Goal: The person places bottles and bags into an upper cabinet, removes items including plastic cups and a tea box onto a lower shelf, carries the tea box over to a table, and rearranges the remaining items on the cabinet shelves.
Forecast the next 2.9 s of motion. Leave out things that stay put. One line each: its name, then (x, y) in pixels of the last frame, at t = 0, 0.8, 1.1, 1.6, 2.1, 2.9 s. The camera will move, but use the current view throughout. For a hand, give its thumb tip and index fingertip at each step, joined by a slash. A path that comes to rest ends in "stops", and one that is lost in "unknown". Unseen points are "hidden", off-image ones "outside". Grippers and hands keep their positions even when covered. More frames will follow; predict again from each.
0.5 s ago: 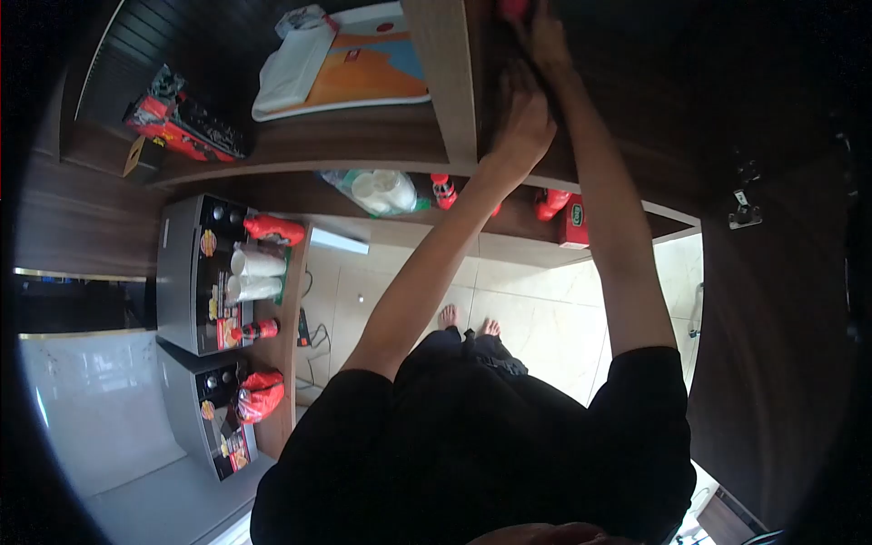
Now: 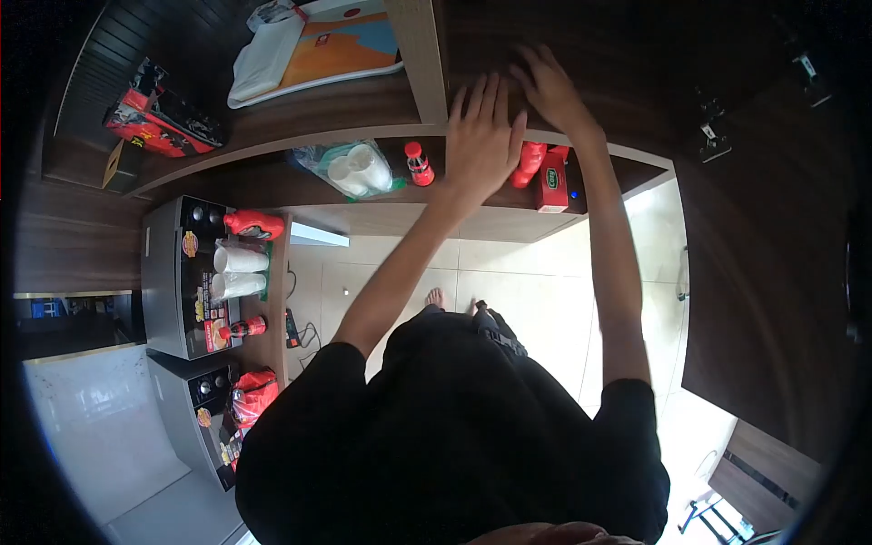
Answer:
large red Chin-Su sauce bottle: (467, 160) (464, 154) (481, 220) (581, 154) (542, 21) outside
left hand: (519, 121)/(503, 82) (483, 162)/(451, 147) (493, 225)/(475, 200) (545, 185)/(513, 135) (532, 104)/(498, 41) (523, 104)/(503, 78)
right hand: (518, 69)/(519, 44) (534, 275)/(539, 266) (505, 262)/(528, 237) (543, 179)/(590, 153) (509, 46)/(563, 42) (460, 26)/(500, 6)

